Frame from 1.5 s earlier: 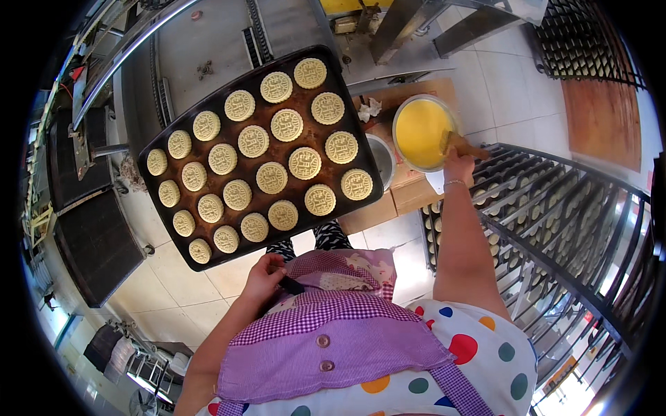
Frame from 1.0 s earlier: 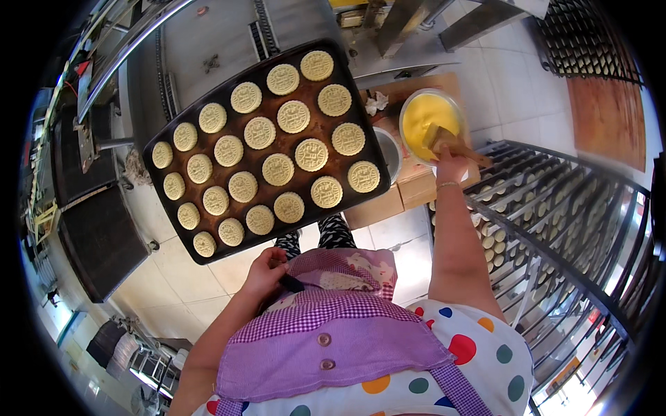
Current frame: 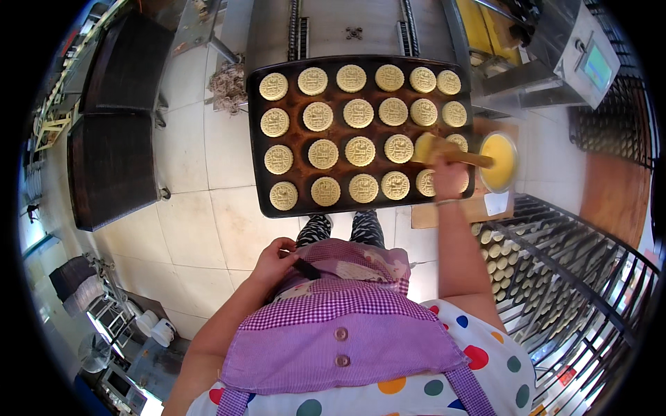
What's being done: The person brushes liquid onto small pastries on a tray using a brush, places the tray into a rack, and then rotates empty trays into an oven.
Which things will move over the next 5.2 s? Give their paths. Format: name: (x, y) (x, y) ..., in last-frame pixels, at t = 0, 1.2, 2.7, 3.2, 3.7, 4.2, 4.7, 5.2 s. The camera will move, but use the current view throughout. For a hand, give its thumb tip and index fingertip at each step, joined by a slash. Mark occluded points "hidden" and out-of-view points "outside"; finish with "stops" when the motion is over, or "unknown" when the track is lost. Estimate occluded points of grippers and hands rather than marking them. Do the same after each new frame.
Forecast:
wooden pastry brush: (447, 154) (385, 192) (253, 159) (280, 193) (343, 183) (444, 161) (478, 68) (462, 202)
left hand: (297, 257)/(294, 245) (282, 254)/(280, 242) (266, 274)/(261, 265) (271, 266)/(266, 257) (292, 255)/(287, 245) (328, 248)/(322, 236) (337, 247)/(332, 234) (312, 247)/(310, 234)
right hand: (435, 153)/(440, 147) (378, 194)/(385, 183) (268, 160)/(274, 152) (289, 189)/(293, 181) (345, 186)/(334, 177) (442, 171)/(437, 160) (471, 78)/(470, 72) (445, 202)/(449, 192)

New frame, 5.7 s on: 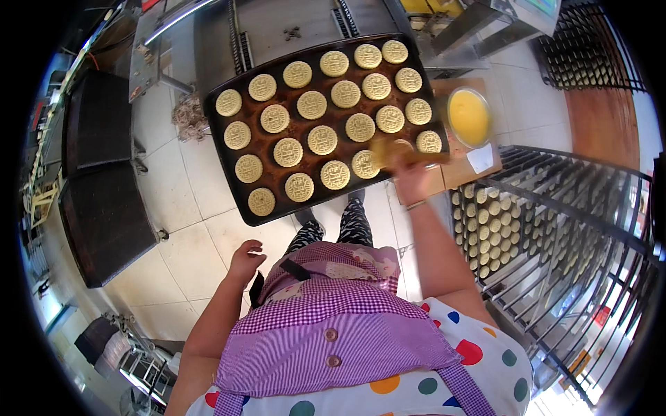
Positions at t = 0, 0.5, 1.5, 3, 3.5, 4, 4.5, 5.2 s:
wooden pastry brush: (406, 157) (416, 154) hidden (434, 149) stops
black baking tray of pastries: (329, 119) (329, 119) (329, 120) (476, 241) (501, 225) (509, 231) stops
left hand: (265, 257)/(260, 245) (217, 209)/(216, 211) (222, 187)/(236, 181) (468, 196)/(461, 182) (435, 236)/(440, 222) (484, 211)/(479, 198) (481, 197)/(481, 193) (482, 204)/(481, 201)
right hand: (395, 158)/(399, 156) (414, 156)/(419, 151) (452, 124)/(444, 132) (455, 308)/(443, 301) (486, 260)/(479, 253) (483, 264)/(484, 258) (477, 269)/(479, 262) (483, 263)/(483, 259)

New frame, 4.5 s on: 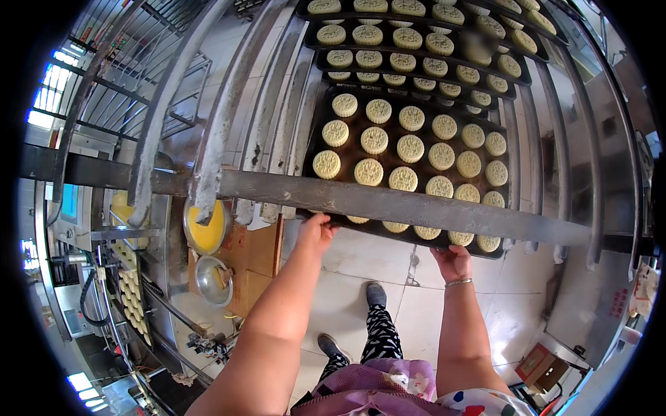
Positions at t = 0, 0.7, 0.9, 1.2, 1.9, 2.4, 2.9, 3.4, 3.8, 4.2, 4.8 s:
left hand: (327, 211)/(327, 205) (335, 215)/(334, 211) (341, 264)/(341, 255) (306, 355)/(307, 355) (260, 384)/(261, 384) (289, 385)/(287, 382) outside outside outside outside outside
right hand: (453, 247)/(450, 233) (451, 231)/(446, 226) (436, 254)/(434, 253) (405, 329)/(403, 331) (361, 367)/(371, 364) (410, 362)/(408, 356) (498, 379)/(497, 378) (505, 391)/(502, 389) outside outside outside

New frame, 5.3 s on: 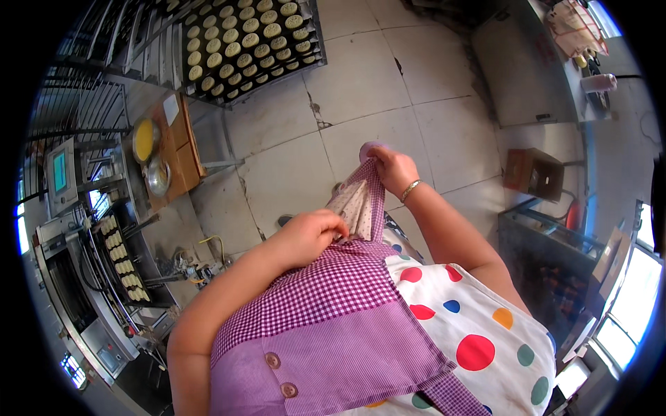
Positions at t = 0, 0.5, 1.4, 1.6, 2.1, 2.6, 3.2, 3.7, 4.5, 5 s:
left hand: (335, 237)/(345, 233) (361, 253)/(354, 249) (368, 233)/(370, 229) (367, 228)/(368, 223) (365, 230)/(367, 222) (365, 223)/(368, 219) (297, 197)/(300, 186) (249, 266)/(250, 261) (192, 273)/(192, 269) (188, 253)/(189, 251)
right hand: (378, 160)/(372, 155) (379, 157)/(372, 153) (385, 198)/(369, 194) (402, 209)/(381, 195) (396, 205)/(397, 209) (400, 217)/(408, 209) (340, 210)/(335, 206) (285, 193)/(293, 193) (225, 203)/(226, 197) (198, 131)/(192, 120)

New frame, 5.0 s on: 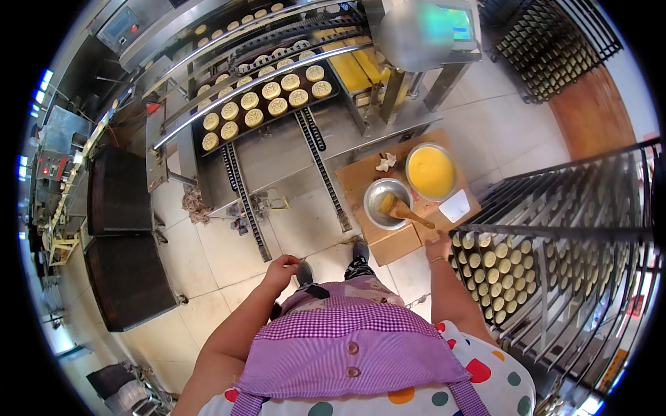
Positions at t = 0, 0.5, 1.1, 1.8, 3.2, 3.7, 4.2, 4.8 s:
wooden pastry brush: (402, 211) (403, 203) (423, 187) (450, 174) (248, 177) (301, 160) (343, 156) (374, 142)
black baking tray of pastries: (260, 97) (260, 97) (288, 148) (302, 186) (303, 208) stops
left hand: (297, 267)/(298, 263) (315, 244)/(310, 236) (267, 218)/(270, 216) (289, 267)/(288, 265) (276, 305)/(275, 302) (273, 309)/(273, 306) (276, 307)/(275, 304) (297, 301)/(295, 298)
right hand: (426, 241)/(438, 231) (419, 210)/(421, 207) (418, 195)/(420, 192) (447, 179)/(450, 179) (250, 185)/(253, 171) (308, 170)/(315, 169) (355, 158)/(361, 155) (377, 152)/(384, 150)

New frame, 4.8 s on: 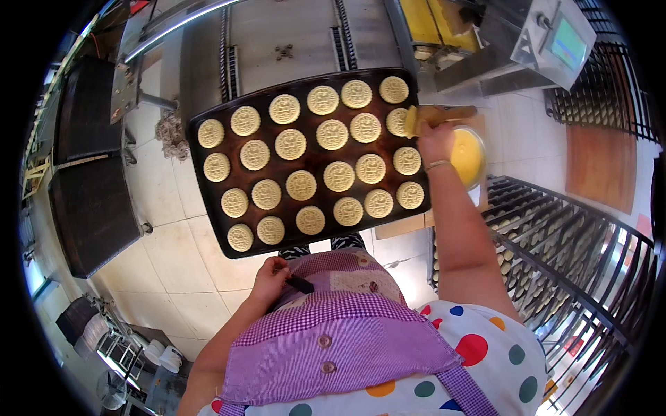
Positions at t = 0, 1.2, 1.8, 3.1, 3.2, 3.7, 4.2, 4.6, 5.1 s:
wooden pastry brush: (435, 118) (468, 181) (343, 187) (277, 236) (297, 229) (352, 217) (328, 213) (227, 232) (207, 160)
left hand: (288, 271)/(285, 266) (331, 265)/(326, 256) (289, 279)/(286, 269) (251, 282)/(247, 272) (252, 281)/(248, 271) (255, 278)/(251, 269) (249, 284)/(245, 275) (240, 296)/(235, 288) (242, 294)/(236, 287)
right hand: (424, 122)/(430, 122) (457, 181)/(469, 171) (327, 195)/(340, 166) (268, 244)/(272, 227) (289, 234)/(295, 217) (340, 223)/(345, 210) (313, 224)/(318, 205) (230, 248)/(231, 235) (210, 174)/(207, 162)

